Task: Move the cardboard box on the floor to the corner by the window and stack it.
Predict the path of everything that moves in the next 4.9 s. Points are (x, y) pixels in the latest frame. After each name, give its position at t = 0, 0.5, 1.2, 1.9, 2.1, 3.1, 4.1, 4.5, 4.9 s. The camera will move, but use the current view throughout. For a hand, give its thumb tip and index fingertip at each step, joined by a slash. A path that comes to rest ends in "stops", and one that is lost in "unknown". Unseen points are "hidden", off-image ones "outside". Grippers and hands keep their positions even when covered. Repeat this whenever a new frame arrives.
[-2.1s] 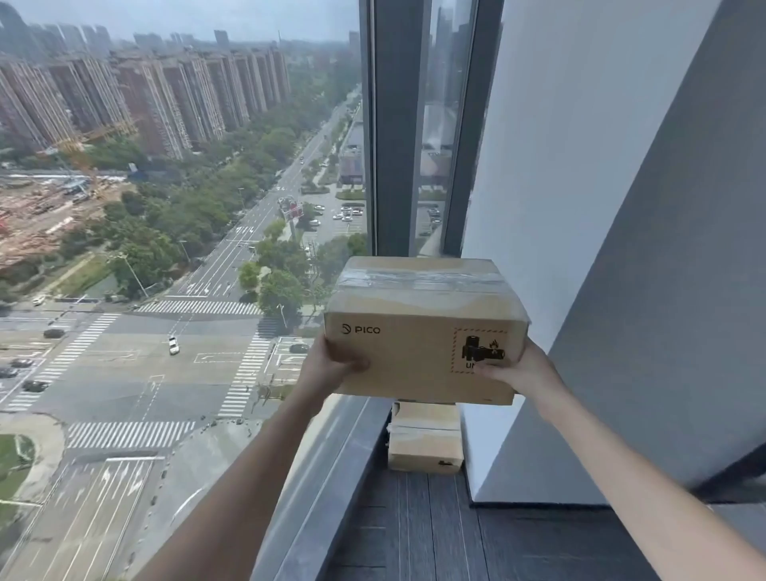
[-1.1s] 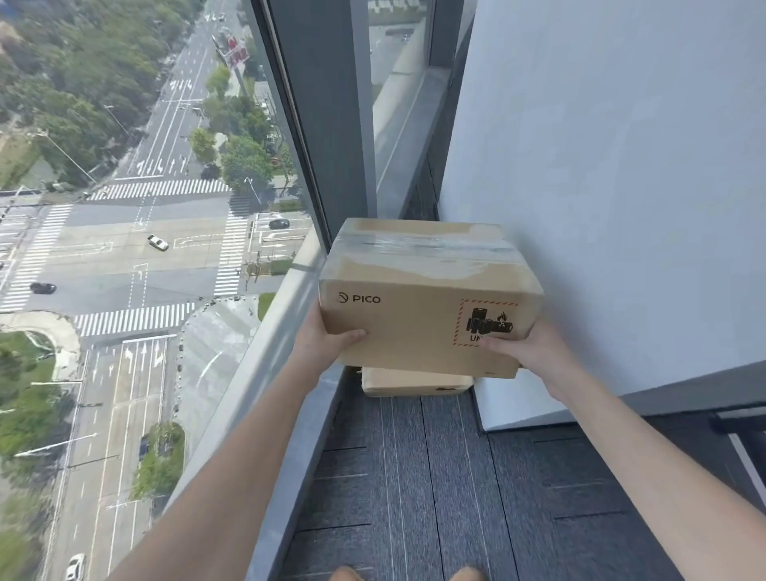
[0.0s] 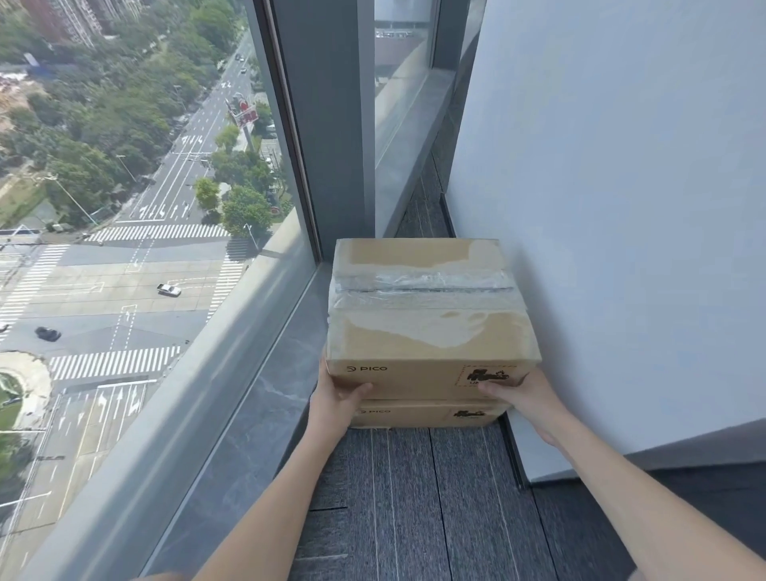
taped PICO cardboard box: (431, 317) (438, 324) (446, 278) (446, 278) (446, 278) hidden hidden hidden hidden
left hand: (371, 388)/(340, 356) (379, 395)/(346, 363) (371, 441)/(341, 414) unknown
right hand: (476, 389)/(479, 378) (483, 394)/(486, 379) (511, 425)/(538, 402) unknown

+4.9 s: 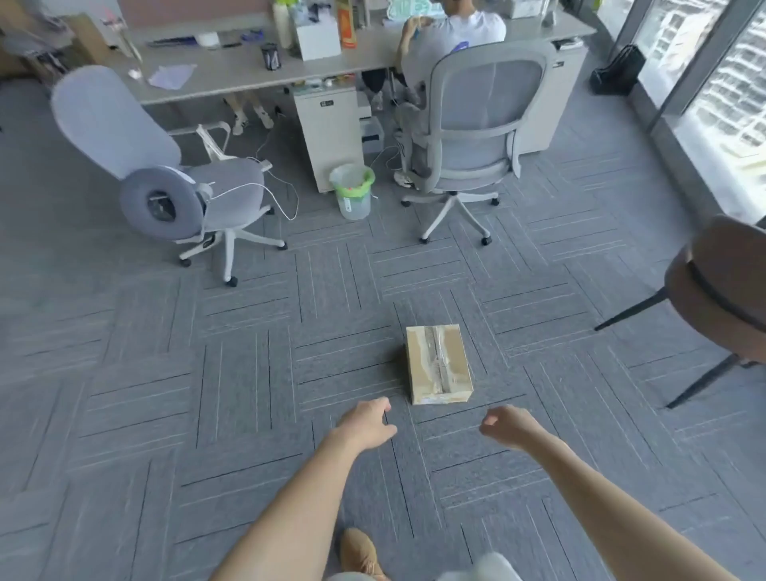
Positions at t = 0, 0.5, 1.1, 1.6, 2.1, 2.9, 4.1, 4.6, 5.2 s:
taped PICO cardboard box: (438, 363) (438, 363) (438, 363) (438, 363) (438, 363) (441, 363) outside hidden hidden
left hand: (395, 427)/(387, 408) (395, 312)/(397, 306) (403, 267)/(412, 271) (391, 299)/(397, 301) (395, 337)/(400, 331) (406, 343)/(413, 337) unknown
right hand: (486, 428)/(485, 432) (454, 342)/(453, 350) (430, 315)/(427, 327) (400, 346)/(401, 356) (400, 380)/(409, 396) (413, 379)/(427, 392) outside unknown

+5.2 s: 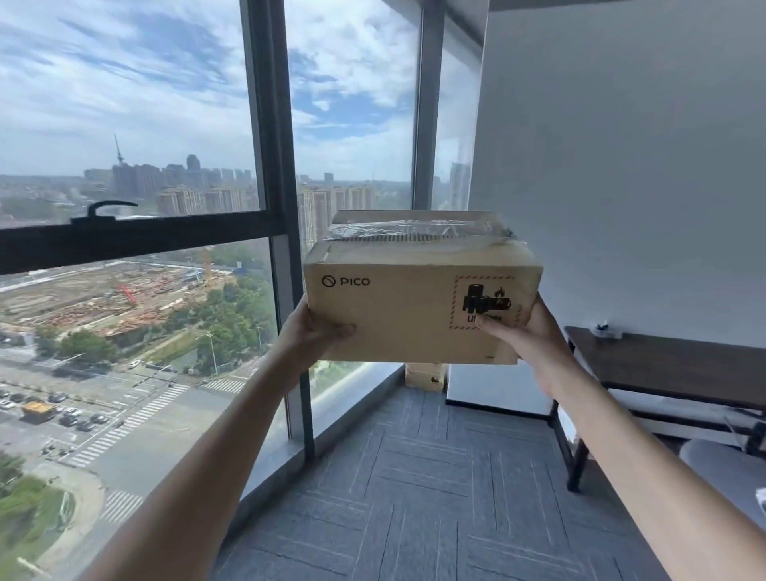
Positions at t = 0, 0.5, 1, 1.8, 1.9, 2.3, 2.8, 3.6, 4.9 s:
taped PICO cardboard box: (421, 289) (410, 254) (403, 240) (418, 245) (422, 246) (427, 260) (430, 289) (429, 323) (430, 328)
left hand: (359, 333)/(338, 300) (375, 276)/(367, 262) (380, 253)/(375, 244) (401, 254)/(397, 250) (406, 256)/(402, 253) (414, 269)/(409, 268) (416, 303)/(414, 302) (413, 338)/(411, 335) (413, 344)/(410, 344)
right hand: (475, 321)/(495, 286) (435, 268)/(450, 255) (420, 250)/(430, 242) (429, 253)/(436, 249) (432, 256)/(439, 252) (437, 272)/(444, 270) (439, 303)/(443, 301) (437, 341)/(442, 342) (436, 342)/(445, 354)

